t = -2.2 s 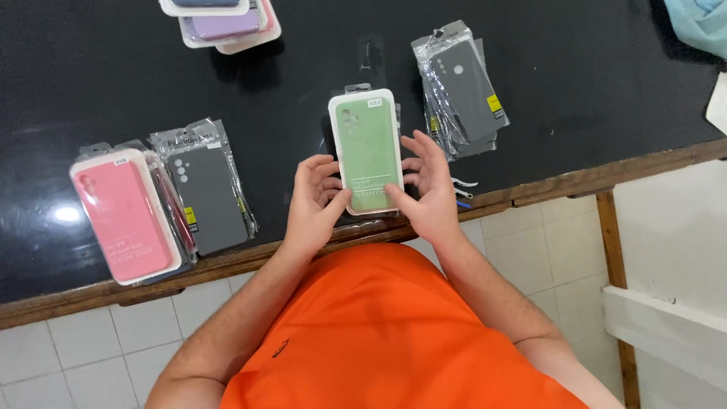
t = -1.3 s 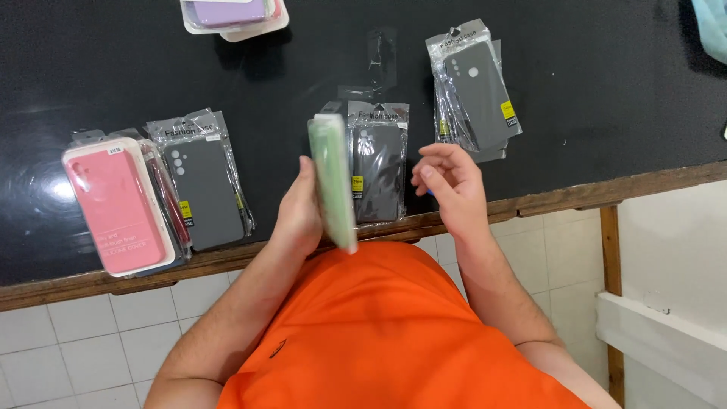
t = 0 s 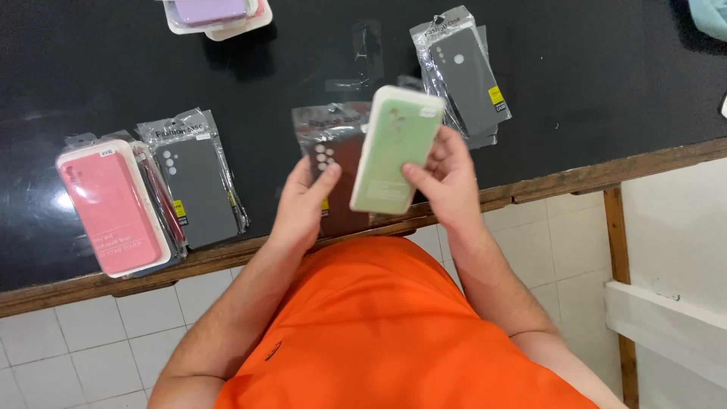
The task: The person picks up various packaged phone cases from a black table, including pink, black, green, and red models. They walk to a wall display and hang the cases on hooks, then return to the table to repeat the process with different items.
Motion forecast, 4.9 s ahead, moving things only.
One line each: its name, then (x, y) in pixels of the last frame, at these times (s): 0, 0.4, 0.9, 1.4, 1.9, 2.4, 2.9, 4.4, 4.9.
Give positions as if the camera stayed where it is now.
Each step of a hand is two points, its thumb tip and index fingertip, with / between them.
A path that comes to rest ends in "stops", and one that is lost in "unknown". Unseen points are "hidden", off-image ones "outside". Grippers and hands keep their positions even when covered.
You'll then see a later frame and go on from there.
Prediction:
green silicone phone case in white packaging: (396, 151) (421, 146) (379, 184) (410, 244) (415, 371) outside (332, 170) hidden hidden
bagged black case with square camera cluster: (335, 173) (315, 167) (393, 120) (456, 304) outside outside outside outside outside
left hand: (337, 166)/(331, 145) (310, 160)/(305, 141) (378, 187)/(374, 158) (403, 243)/(413, 219) (414, 376)/(431, 346) outside (325, 160)/(331, 124) outside outside
right hand: (402, 165)/(423, 123) (426, 164)/(453, 117) (386, 202)/(413, 156) (461, 307)/(477, 298) outside outside outside outside outside

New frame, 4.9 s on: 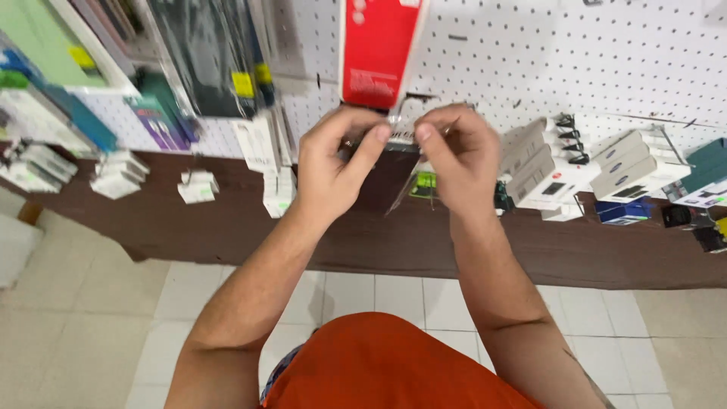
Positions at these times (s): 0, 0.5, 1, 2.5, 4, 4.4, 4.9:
green silicone phone case in white packaging: hidden hidden hidden outside outside outside (289, 315)
bagged black case with square camera cluster: (386, 168) (381, 50) (370, 41) hidden hidden hidden hidden
left hand: (386, 123)/(391, 125) outside outside outside outside outside (279, 300)/(271, 271)
right hand: (419, 125)/(419, 124) outside outside outside outside outside (308, 302)/(297, 263)

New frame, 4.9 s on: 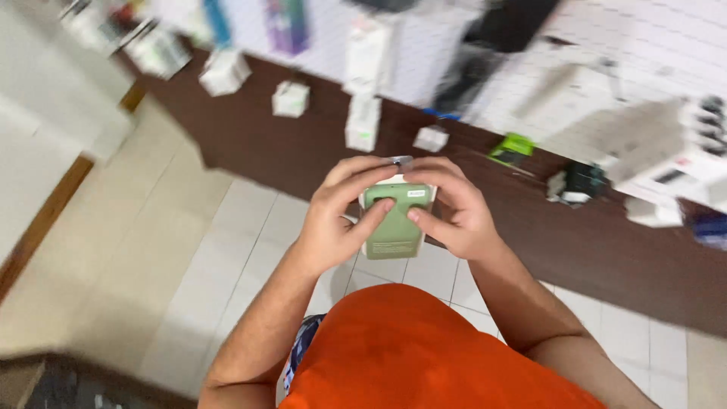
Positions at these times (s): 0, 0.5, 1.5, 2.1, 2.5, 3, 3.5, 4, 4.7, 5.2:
green silicone phone case in white packaging: (394, 216) (562, 32) outside hidden hidden hidden hidden hidden hidden hidden
left hand: (390, 199)/(394, 168) (574, 3)/outside (524, 1)/outside (240, 265)/(224, 262) outside outside outside outside outside outside
right hand: (406, 213)/(407, 174) (584, 24)/outside outside/(600, 2) (257, 247)/(250, 241) outside outside outside outside outside outside

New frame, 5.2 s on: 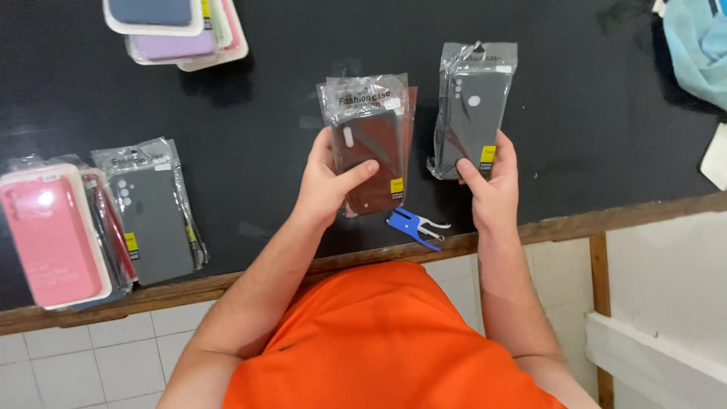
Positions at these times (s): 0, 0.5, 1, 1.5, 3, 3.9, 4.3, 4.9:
bagged black case with four lens holes and fingerprint hole: hidden hidden hidden hidden (362, 156) (363, 160) (321, 220) (308, 222)
bagged black case with fingerprint hole: (474, 114) (437, 126) (437, 126) (437, 126) (437, 126) hidden hidden hidden
bagged black case with oblong camera slot: (370, 153) (382, 163) (483, 121) (468, 133) hidden hidden hidden hidden
bagged black case with oblong camera slot: hidden hidden (378, 162) (379, 165) (457, 139) hidden hidden hidden
bagged black case with fingerprint hole: hidden hidden hidden hidden (491, 135) (459, 121) stops
left hand: (382, 169)/(356, 132) (389, 178)/(362, 142) (376, 156)/(357, 139) (379, 162)/(357, 141) (341, 150)/(349, 136) (339, 145)/(344, 151) (296, 196)/(297, 183) (286, 205)/(243, 175)
right hand: (461, 162)/(489, 130) (418, 181)/(457, 138) (480, 144)/(499, 118) (388, 180)/(406, 148) (486, 144)/(520, 125) (407, 160)/(452, 106) (334, 207)/(334, 158) (322, 209)/(343, 145)

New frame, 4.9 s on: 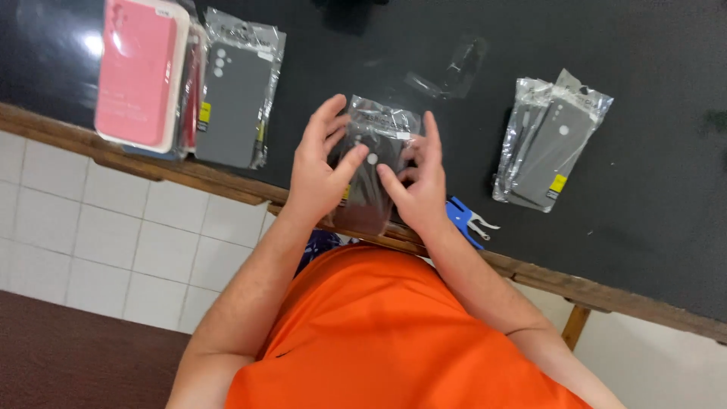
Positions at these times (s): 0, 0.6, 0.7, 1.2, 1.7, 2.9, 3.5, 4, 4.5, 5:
bagged black case with four lens holes and fingerprint hole: (370, 173) (356, 171) (355, 174) (317, 168) (254, 193) outside outside outside outside outside
left hand: (363, 146)/(339, 97) (263, 201)/(283, 182) (256, 198)/(275, 177) (248, 163)/(240, 111) (195, 171)/(202, 173) outside outside outside outside outside
right hand: (384, 168)/(436, 117) (340, 161)/(389, 109) (339, 163)/(385, 113) (308, 153)/(327, 100) (282, 167)/(277, 149) outside outside outside outside outside

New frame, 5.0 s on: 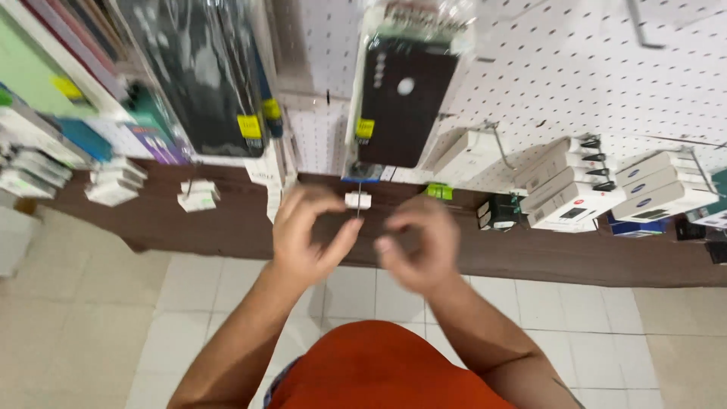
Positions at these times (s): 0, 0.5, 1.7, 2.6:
left hand: (357, 218)/(345, 206) outside outside outside
right hand: (380, 239)/(390, 226) (265, 394)/(264, 386) outside outside

